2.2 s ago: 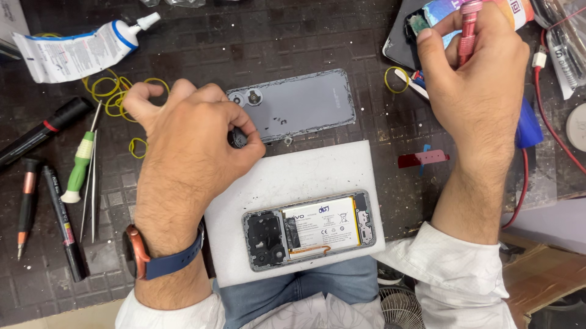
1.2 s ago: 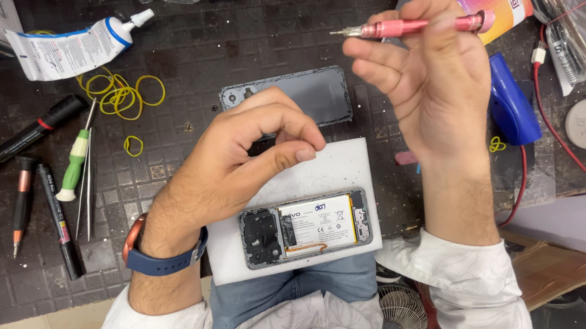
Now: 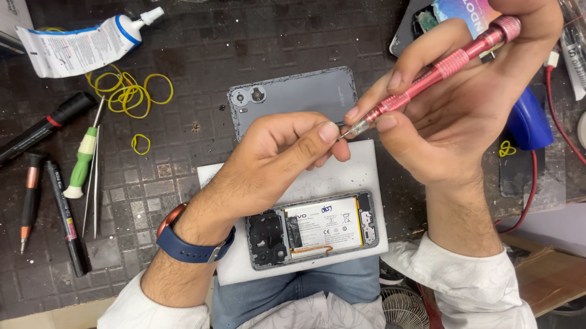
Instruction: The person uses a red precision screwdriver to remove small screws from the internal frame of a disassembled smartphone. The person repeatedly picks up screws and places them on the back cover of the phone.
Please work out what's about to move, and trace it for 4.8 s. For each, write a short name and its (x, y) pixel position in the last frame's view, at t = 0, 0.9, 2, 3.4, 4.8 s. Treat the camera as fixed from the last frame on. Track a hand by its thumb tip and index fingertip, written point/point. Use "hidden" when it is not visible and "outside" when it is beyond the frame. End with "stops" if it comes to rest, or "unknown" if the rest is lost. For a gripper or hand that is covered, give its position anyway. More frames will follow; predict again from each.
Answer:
red precision screwdriver: (434, 75) (441, 71) (425, 219) (411, 210) (404, 217)
left hand: (329, 131)/(345, 159) (319, 121)/(352, 153) (314, 118)/(345, 143) (295, 94)/(338, 137) (288, 88)/(327, 130)
right hand: (385, 102)/(499, 4) (392, 99)/outside (391, 220)/(473, 216) (394, 219)/(444, 214) (400, 226)/(426, 209)

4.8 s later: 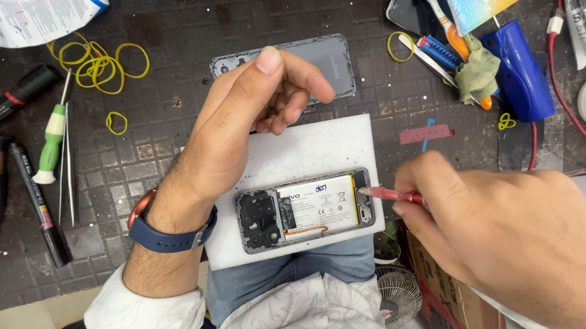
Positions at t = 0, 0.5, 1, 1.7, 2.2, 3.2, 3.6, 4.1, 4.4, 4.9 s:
red precision screwdriver: (403, 196) (401, 193) (375, 147) (343, 12) (341, 14) (332, 20) (354, 3) (355, 3) (362, 8) (357, 16)
left hand: (273, 48)/(320, 102) (268, 43)/(318, 95) (231, 28)/(275, 66) (248, 87)/(239, 86) (253, 82)/(250, 79) (259, 76)/(246, 74) (260, 85)/(289, 122) (285, 109)/(301, 121) (275, 59)/(286, 43) (272, 57)/(302, 55)
right hand: (399, 205)/(425, 187) (403, 208)/(424, 181) (368, 164)/(366, 111) (338, 15)/outside outside outside outside outside outside outside/(371, 6)

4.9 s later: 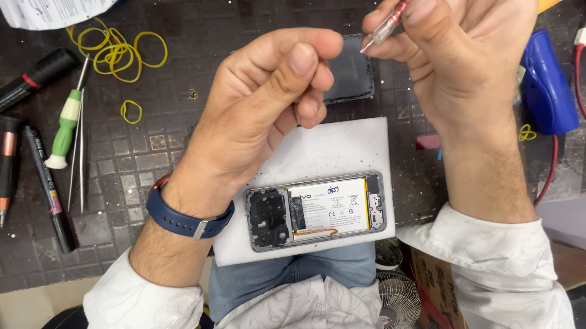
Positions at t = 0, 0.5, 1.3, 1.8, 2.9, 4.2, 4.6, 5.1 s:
red precision screwdriver: (392, 20) (406, 24) (416, 26) (426, 28) (450, 228) (420, 230) (408, 224) (411, 226)
tiny black screw: hidden (340, 81) (335, 91) (334, 92) hidden hidden hidden hidden
left hand: (301, 57)/(330, 56) (321, 58)/(336, 70) (330, 74)/(328, 47) (328, 73)/(316, 34) (203, 9)/(244, 27) (202, 17)/(242, 42) (205, 19)/(246, 41) (199, 20)/(241, 46)
right hand: (420, 3)/(407, 10) (390, 32)/outside (376, 46)/outside (376, 49)/outside (409, 223)/(524, 232) (421, 253)/(448, 229) (410, 241)/(446, 234) (410, 256)/(438, 228)

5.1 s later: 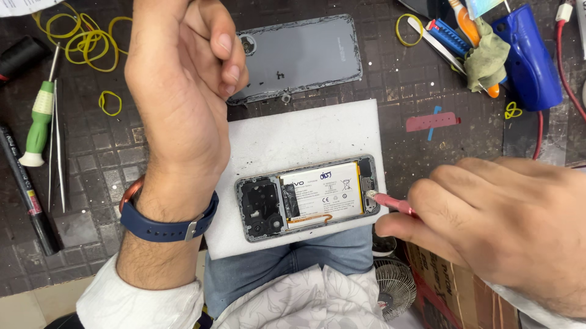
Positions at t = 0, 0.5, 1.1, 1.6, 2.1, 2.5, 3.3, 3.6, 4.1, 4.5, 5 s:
red precision screwdriver: (397, 205) (379, 202) (402, 216) (413, 203) (423, 213) (402, 171) (361, 86) (343, 48) (431, 6) (411, 12) (411, 12)
left hand: outside/(212, 26) outside/(210, 23) outside/(213, 24) outside/(205, 28) outside/(206, 22) outside/(201, 24) outside/(195, 32) (212, 11)/(211, 15) (265, 53)/(260, 53) (276, 72)/(273, 67) (279, 86)/(272, 80)
right hand: (398, 234)/(423, 204) (373, 231)/(390, 200) (395, 241)/(413, 211) (401, 211)/(440, 211) (382, 213)/(378, 182) (390, 213)/(389, 191) (359, 157)/(366, 148) (307, 40)/(311, 33) (411, 0)/(408, 0) outside/(386, 6) (387, 6)/(386, 8)

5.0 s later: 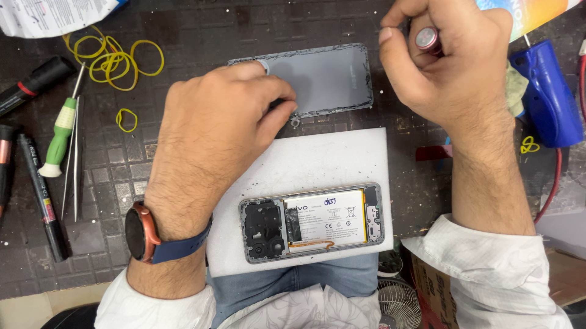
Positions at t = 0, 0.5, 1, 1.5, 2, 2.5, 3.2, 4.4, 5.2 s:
red precision screwdriver: (428, 40) (425, 40) (426, 38) (414, 48) (334, 102) (340, 84) (329, 100) (403, 102) (417, 53)
left hand: (289, 107)/(284, 101) (289, 101)/(279, 97) (286, 94)/(277, 93) (279, 72)/(271, 66) (278, 62)/(268, 53) (272, 66)/(260, 58) (291, 78)/(280, 77) (327, 82)/(333, 95) (306, 68)/(316, 104)
right hand: (403, 33)/(402, 35) (399, 32)/(402, 41) (395, 28)/(420, 51) (375, 47)/(398, 55) (309, 104)/(314, 93) (314, 84)/(322, 74) (313, 97)/(323, 86) (349, 81)/(359, 81) outside

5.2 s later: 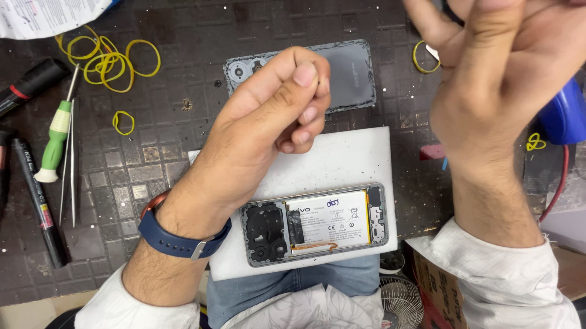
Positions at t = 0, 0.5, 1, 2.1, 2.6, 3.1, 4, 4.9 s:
red precision screwdriver: (422, 52) (432, 18) (430, 24) (449, 32) (514, 219) (458, 242) (439, 242) (421, 229)
tiny black screw: hidden (316, 79) (319, 79) (335, 86) hidden hidden hidden hidden
left hand: (305, 69)/(316, 107) (301, 71)/(317, 96) (305, 71)/(326, 92) (251, 30)/(330, 87) (287, 45)/(327, 80) (288, 49)/(328, 85) (280, 41)/(326, 83) (277, 38)/(327, 77)
right hand: outside (388, 35)/outside (372, 47)/outside (408, 46)/outside (436, 205)/(553, 215) (410, 222)/(504, 244) (442, 263)/(449, 236) (422, 248)/(464, 228)

